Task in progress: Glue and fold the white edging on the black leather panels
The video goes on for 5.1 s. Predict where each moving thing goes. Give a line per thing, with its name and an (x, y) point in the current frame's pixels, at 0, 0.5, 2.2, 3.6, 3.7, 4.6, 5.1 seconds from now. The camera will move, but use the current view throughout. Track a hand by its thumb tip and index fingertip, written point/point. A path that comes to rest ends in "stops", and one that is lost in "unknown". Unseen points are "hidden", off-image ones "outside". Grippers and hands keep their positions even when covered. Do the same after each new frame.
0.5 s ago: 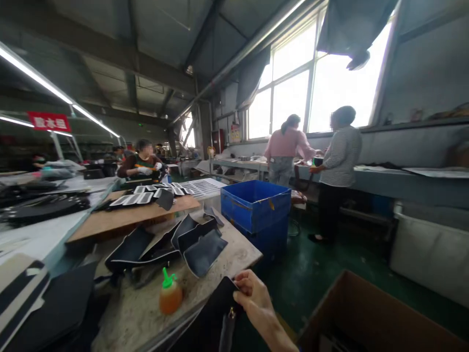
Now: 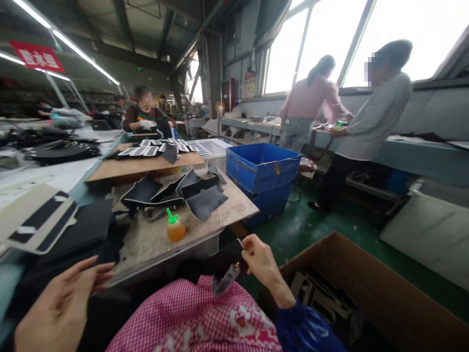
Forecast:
black leather panel with white edging and zipper: (216, 267) (194, 317) outside outside outside outside outside
right hand: (245, 255)/(242, 248) (193, 315)/(197, 300) (199, 306)/(185, 298) (201, 338)/(202, 317) outside/(202, 334) (216, 351)/outside (202, 327)/(197, 328)

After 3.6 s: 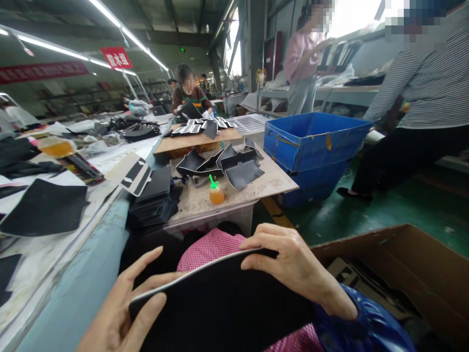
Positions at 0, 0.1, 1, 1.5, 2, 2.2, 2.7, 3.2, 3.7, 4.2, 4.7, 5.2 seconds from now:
black leather panel with white edging and zipper: (220, 305) (225, 313) (224, 329) (225, 332) (225, 336) (222, 342) (210, 342) (204, 344) (209, 338) (204, 339) (201, 309) (219, 320)
left hand: (163, 290)/(157, 253) (178, 301)/(174, 264) (204, 299)/(213, 285) unknown
right hand: (238, 263)/(239, 251) (238, 274)/(238, 263) (249, 280)/(234, 278) (238, 266)/(234, 266) (243, 305)/(245, 312) (245, 302)/(246, 313) (230, 294)/(234, 298) (217, 295)/(230, 300) (218, 284)/(229, 289) (221, 283)/(230, 285) (216, 269)/(225, 276) (215, 281)/(223, 278)

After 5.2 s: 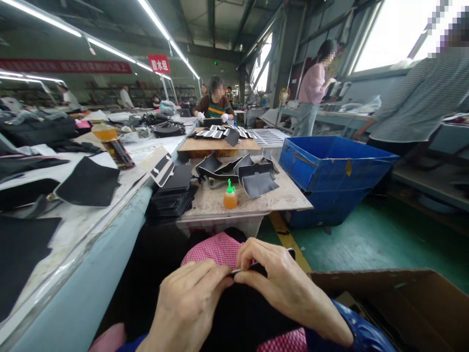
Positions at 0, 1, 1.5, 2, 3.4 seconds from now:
black leather panel with white edging and zipper: (242, 313) (257, 314) (256, 317) (259, 303) (261, 295)
left hand: (225, 274)/(232, 272) (219, 282)/(224, 286) (232, 286)/(237, 290) (218, 292)/(230, 278) (254, 275)/(250, 284)
right hand: (236, 277)/(246, 275) (252, 271)/(256, 273) (246, 288)/(251, 278) (278, 268)/(270, 266) (280, 277)/(271, 272)

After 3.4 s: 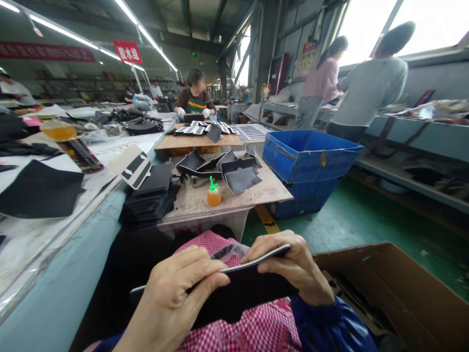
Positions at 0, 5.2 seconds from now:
black leather panel with white edging: (243, 179) (240, 196)
right hand: (253, 270)/(245, 267) (254, 147)/(249, 150)

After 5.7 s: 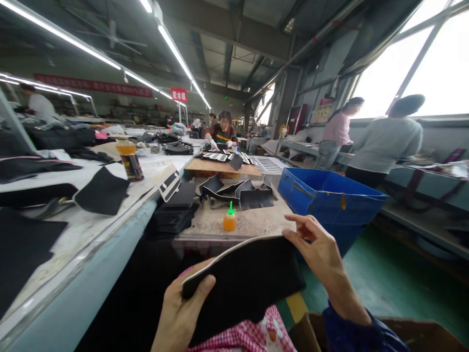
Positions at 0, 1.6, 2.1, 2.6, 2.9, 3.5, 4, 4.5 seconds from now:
black leather panel with white edging: (245, 282) (249, 266) (231, 275) (222, 297) (225, 300) (238, 314) (247, 317) (247, 316)
right hand: (283, 228)/(284, 219) (263, 257)/(264, 245) (253, 262)/(260, 259) (248, 269)/(252, 267) (244, 270)/(250, 259) (256, 271)/(263, 279) (257, 276)/(261, 284) (256, 274)/(260, 285)

